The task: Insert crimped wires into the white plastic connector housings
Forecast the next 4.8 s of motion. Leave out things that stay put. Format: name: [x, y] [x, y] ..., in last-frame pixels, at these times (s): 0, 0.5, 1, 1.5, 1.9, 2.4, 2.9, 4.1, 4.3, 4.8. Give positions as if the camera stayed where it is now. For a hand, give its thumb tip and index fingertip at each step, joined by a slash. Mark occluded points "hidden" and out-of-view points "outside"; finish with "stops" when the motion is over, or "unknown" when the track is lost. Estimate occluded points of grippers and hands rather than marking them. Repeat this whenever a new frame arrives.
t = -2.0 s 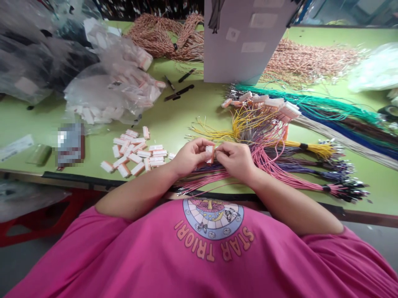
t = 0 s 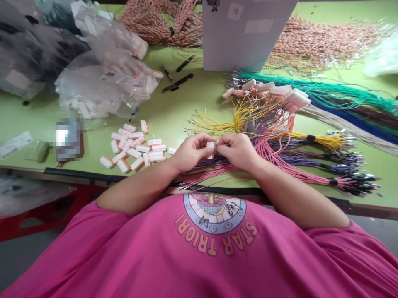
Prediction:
white and orange connector housing: [210, 149] [210, 148] [210, 149] [207, 142] [196, 127] [195, 127] [197, 129] [207, 144] stops
yellow crimped wire: [216, 144] [217, 143] [215, 142] [216, 139] [211, 126] [211, 126] [212, 128] hidden hidden hidden
grey crimped wire: hidden hidden hidden hidden hidden [222, 149] [220, 154] [216, 143] stops
left hand: [219, 150]/[214, 142] [219, 149]/[215, 142] [219, 150]/[214, 143] [214, 143]/[211, 136] [198, 126]/[197, 119] [197, 127]/[198, 119] [199, 129]/[199, 120] [215, 149]/[211, 137] stops
right hand: [218, 147]/[218, 153] [221, 144]/[219, 150] [217, 145]/[217, 152] [219, 140]/[216, 145] [231, 151]/[224, 156] [229, 150]/[229, 154] [228, 160]/[221, 157] [222, 147]/[222, 151] [222, 148]/[221, 151] [216, 144]/[216, 149]

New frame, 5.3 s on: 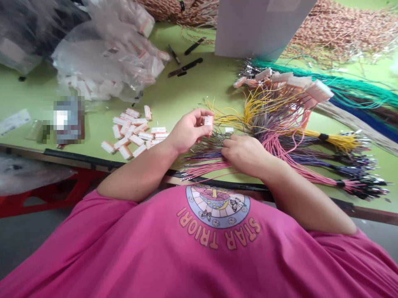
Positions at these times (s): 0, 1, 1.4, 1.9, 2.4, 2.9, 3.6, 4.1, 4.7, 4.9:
white and orange connector housing: [208, 124] [215, 130] [218, 132] [216, 134] [215, 133] [209, 128] [218, 131] [216, 130] stops
purple crimped wire: [222, 154] [195, 186] [226, 137] [222, 136] [220, 136] hidden hidden hidden hidden hidden
pink crimped wire: hidden hidden hidden hidden hidden [202, 173] [225, 139] [224, 140] [223, 142] [227, 138]
left hand: [211, 129]/[212, 117] [220, 137]/[218, 122] [222, 135]/[219, 123] [224, 138]/[218, 126] [222, 137]/[217, 125] [216, 132]/[215, 119] [222, 132]/[220, 121] [222, 131]/[218, 120] stops
right hand: [227, 153]/[227, 156] [209, 195]/[197, 193] [232, 137]/[226, 141] [228, 140]/[226, 146] [223, 140]/[222, 142] [208, 177]/[210, 181] [234, 143]/[223, 143] [230, 142]/[227, 146] [228, 143]/[225, 149] [233, 139]/[229, 146]

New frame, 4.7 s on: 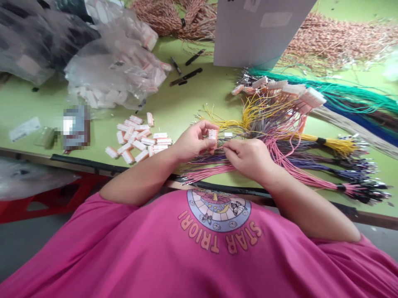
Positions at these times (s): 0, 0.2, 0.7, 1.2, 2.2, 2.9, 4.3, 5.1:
white and orange connector housing: [213, 138] [212, 137] [213, 139] [338, 108] [293, 104] stops
white and orange connector housing: hidden hidden hidden [177, 146] [210, 134] [204, 125] [213, 133] [214, 141]
yellow crimped wire: hidden hidden hidden hidden [222, 123] [223, 113] [224, 135] [224, 137]
left hand: [222, 141]/[215, 129] [221, 139]/[215, 127] [223, 142]/[215, 132] [212, 155]/[223, 145] [213, 140]/[209, 125] [214, 122]/[209, 123] [220, 133]/[218, 124] [223, 142]/[219, 136]
right hand: [227, 148]/[225, 153] [232, 144]/[229, 151] [220, 149]/[218, 155] [343, 121]/[344, 122] [230, 129]/[225, 130] [228, 115]/[224, 121] [229, 136]/[227, 144] [228, 139]/[227, 147]

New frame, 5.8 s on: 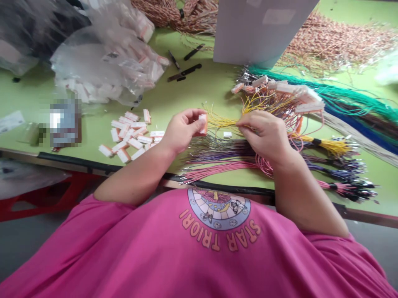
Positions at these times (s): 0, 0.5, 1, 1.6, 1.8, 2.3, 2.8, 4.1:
white and orange connector housing: [203, 123] [200, 121] [204, 125] [211, 135] [212, 137] [214, 140] stops
grey crimped wire: hidden [230, 142] [235, 143] [218, 139] stops
left hand: [208, 122]/[207, 117] [204, 120]/[203, 113] [208, 125]/[206, 118] [218, 133]/[215, 126] [220, 135]/[217, 128] [222, 138]/[219, 131] [223, 138]/[218, 134] [224, 140]/[220, 136]
right hand: [238, 128]/[229, 130] [235, 143]/[233, 143] [240, 141]/[240, 145] [219, 146]/[210, 144] [228, 139]/[223, 135] [228, 139]/[227, 144] [224, 137]/[221, 139] [223, 137]/[220, 142]

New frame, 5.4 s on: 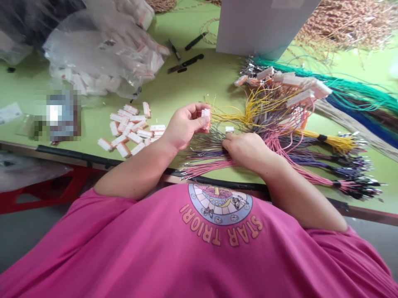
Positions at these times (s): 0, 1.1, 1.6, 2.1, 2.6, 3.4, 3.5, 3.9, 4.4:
white and orange connector housing: [206, 118] [217, 131] [215, 133] [216, 136] [210, 123] [211, 128] [213, 128] stops
grey crimped wire: [223, 142] [225, 134] [223, 133] [222, 135] hidden hidden hidden hidden hidden
purple crimped wire: hidden hidden hidden hidden [221, 153] [234, 149] [235, 149] [215, 154] [225, 135]
left hand: [210, 119]/[209, 110] [222, 131]/[221, 122] [226, 134]/[220, 127] [228, 139]/[221, 131] [214, 127]/[214, 115] [216, 130]/[216, 119] [217, 131]/[217, 120] [222, 134]/[220, 123] [222, 134]/[219, 122]
right hand: [230, 146]/[229, 150] [230, 134]/[225, 140] [228, 137]/[227, 142] [223, 137]/[222, 141] [229, 154]/[227, 158] [241, 148]/[242, 155] [241, 149]/[239, 156] [219, 158]/[212, 164] [230, 135]/[226, 139]

